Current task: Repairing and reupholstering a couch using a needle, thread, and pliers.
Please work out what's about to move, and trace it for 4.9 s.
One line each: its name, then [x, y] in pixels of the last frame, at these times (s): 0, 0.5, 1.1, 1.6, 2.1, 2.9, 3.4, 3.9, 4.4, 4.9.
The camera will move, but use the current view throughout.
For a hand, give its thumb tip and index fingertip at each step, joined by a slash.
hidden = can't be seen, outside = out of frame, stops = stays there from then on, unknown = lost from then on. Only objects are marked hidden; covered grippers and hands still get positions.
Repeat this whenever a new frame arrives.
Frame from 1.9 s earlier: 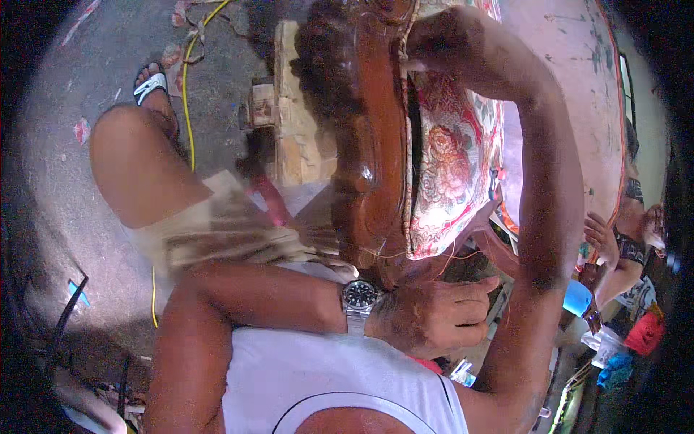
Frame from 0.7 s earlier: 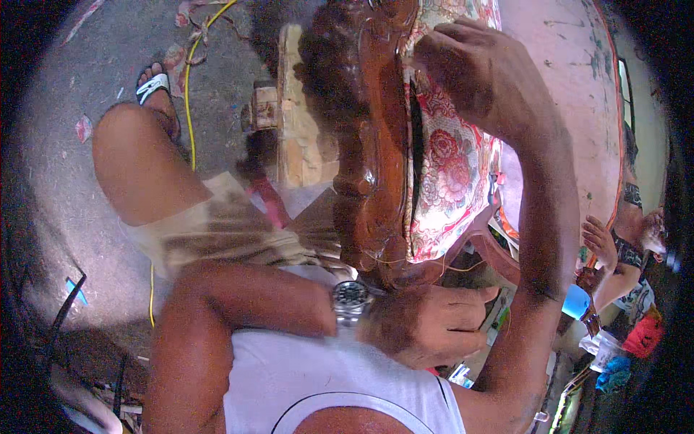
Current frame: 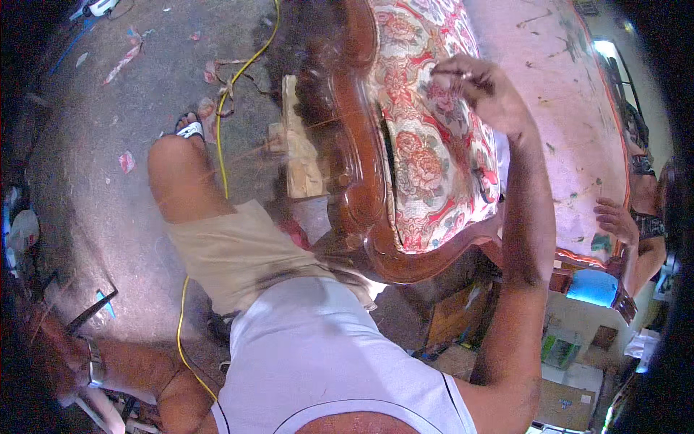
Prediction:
needle with orange thread: [289, 199] [241, 157] [83, 139] [274, 163] [258, 164] [487, 265] [425, 197] [275, 171] [395, 205] [348, 230]
right hand: [445, 81]/[435, 69] [382, 122]/[387, 106] [366, 105]/[384, 107] [472, 110]/[481, 87] [382, 142]/[381, 126] [540, 308]/[548, 270] unknown

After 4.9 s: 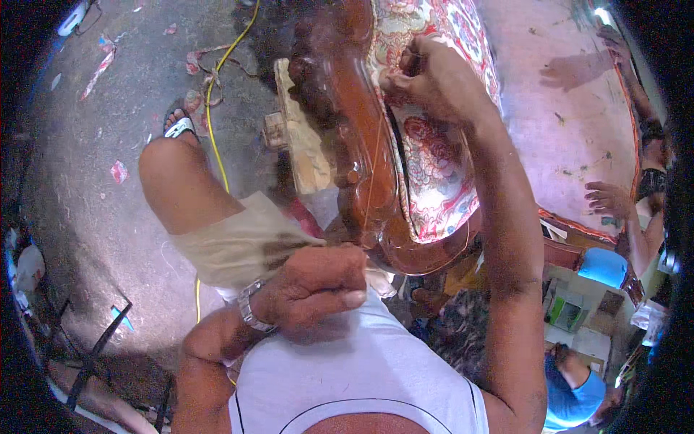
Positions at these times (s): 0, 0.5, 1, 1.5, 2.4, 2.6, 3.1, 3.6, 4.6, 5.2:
red-handled pliers: [501, 161] [501, 161] [501, 161] [501, 161] [452, 93] [420, 71] [408, 37] [403, 59] [398, 62] [400, 66]
needle with orange thread: [367, 230] [383, 233] hidden hidden [457, 231] [464, 231] [471, 235] hidden hidden hidden
left hand: [363, 299]/[350, 296] [405, 308]/[393, 305] [424, 286]/[430, 280] [430, 287]/[423, 277] [451, 289]/[434, 286] [454, 286]/[440, 285] [451, 288]/[443, 292] [449, 289]/[445, 287] [444, 293]/[459, 278] [448, 288]/[445, 285]
right hand: [387, 78]/[415, 69] [411, 57]/[433, 55] [496, 156]/[508, 138] [499, 186]/[513, 164] [457, 118]/[475, 110] [458, 100]/[455, 83] [447, 66]/[441, 49] [448, 82]/[439, 65] [442, 92]/[438, 82] [443, 105]/[439, 85]

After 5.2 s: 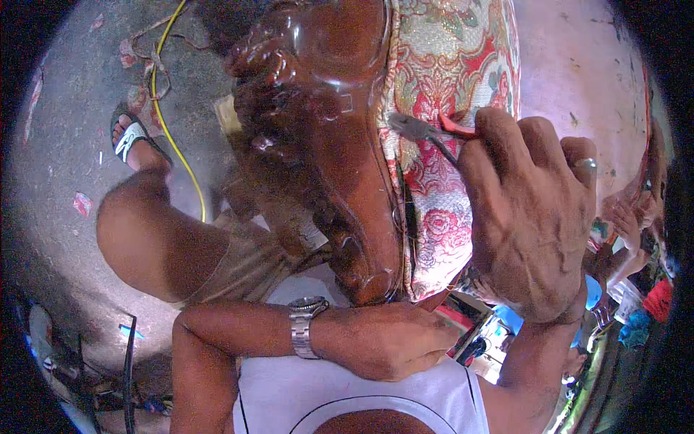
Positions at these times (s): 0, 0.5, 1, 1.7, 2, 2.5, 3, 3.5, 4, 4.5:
red-handled pliers: [434, 132] [433, 129] [453, 130] [433, 130] [416, 125] [422, 128] [424, 121] [432, 118] [449, 124] [440, 124]
right hand: [478, 193]/[481, 158] [469, 177]/[469, 149] [499, 186]/[490, 142] [482, 187]/[485, 165] [471, 182]/[473, 154] [468, 179]/[466, 144] [469, 146]/[460, 121] [466, 144]/[452, 109] [480, 161]/[479, 132] [489, 164]/[480, 132]

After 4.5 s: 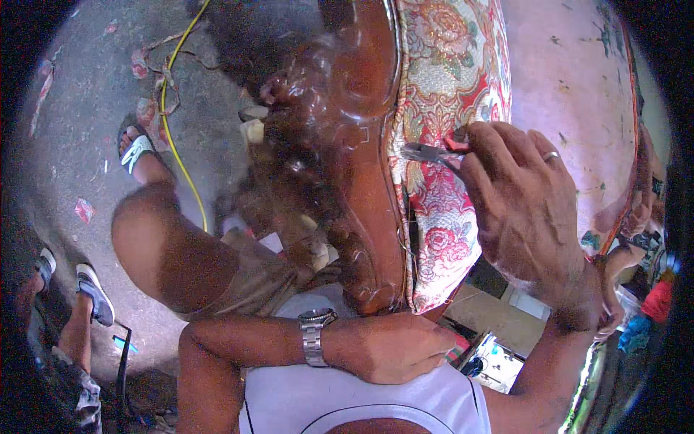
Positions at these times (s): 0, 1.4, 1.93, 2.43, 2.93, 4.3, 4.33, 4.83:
right hand: [484, 188]/[476, 161] [477, 170]/[459, 142] [478, 167]/[470, 154] [472, 182]/[457, 144] [478, 176]/[468, 147] [470, 173]/[464, 149] [467, 178]/[464, 152] [477, 155]/[471, 138]

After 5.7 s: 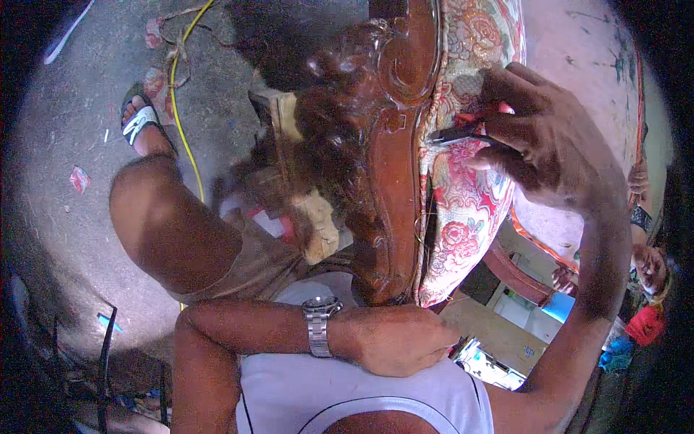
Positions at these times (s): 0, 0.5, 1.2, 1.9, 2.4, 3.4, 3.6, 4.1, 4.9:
red-handled pliers: [462, 133] [465, 150] [524, 144] [516, 122] [508, 114] [508, 114] [508, 114] [519, 128] outside
needle with orange thread: hidden hidden [457, 313] [460, 320] [459, 323] [465, 320] [461, 314] [467, 312] [470, 325]
left hand: [442, 357]/[438, 345] [442, 356]/[436, 344] [446, 351]/[433, 341] [428, 341]/[419, 332] [431, 339]/[417, 328] [428, 353]/[411, 339] [423, 356]/[403, 340] [438, 369]/[419, 357] [439, 366]/[423, 357]
right hand: [487, 163]/[493, 133] [466, 176]/[477, 158] [529, 166]/[503, 176] [535, 143]/[543, 140] [400, 183]/[420, 106] [525, 125]/[535, 112] [519, 136]/[527, 120] [524, 138]/[525, 132] [502, 12]/[499, 3]

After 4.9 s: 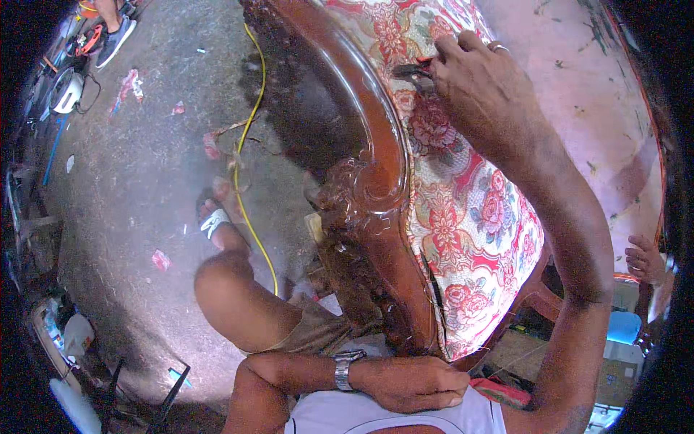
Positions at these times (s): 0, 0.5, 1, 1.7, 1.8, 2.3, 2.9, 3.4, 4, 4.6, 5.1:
red-handled pliers: [421, 72] [416, 67] [408, 69] [430, 73] [463, 79] [502, 130] stops
needle with orange thread: [490, 367] [487, 366] [483, 365] [478, 361] [481, 357] [480, 359] [477, 361] [498, 364] [501, 359] [483, 369] [426, 373]
left hand: [458, 404]/[448, 398] [460, 402]/[453, 399] [460, 400]/[455, 397] [455, 406]/[450, 399] [456, 404]/[449, 397] [447, 407]/[435, 398] [451, 405]/[438, 398] [438, 414]/[442, 407] [427, 409]/[426, 401] [397, 416]/[399, 405] [354, 433]/[363, 421]
right hand: [452, 84]/[448, 74] [442, 84]/[448, 81] [445, 88]/[442, 78] [459, 90]/[467, 89] [487, 106]/[495, 101] [393, 125]/[413, 85] [397, 123]/[388, 78] [558, 175]/[546, 142] [537, 340]/[539, 329] [510, 346]/[514, 339] [493, 304]/[489, 301]

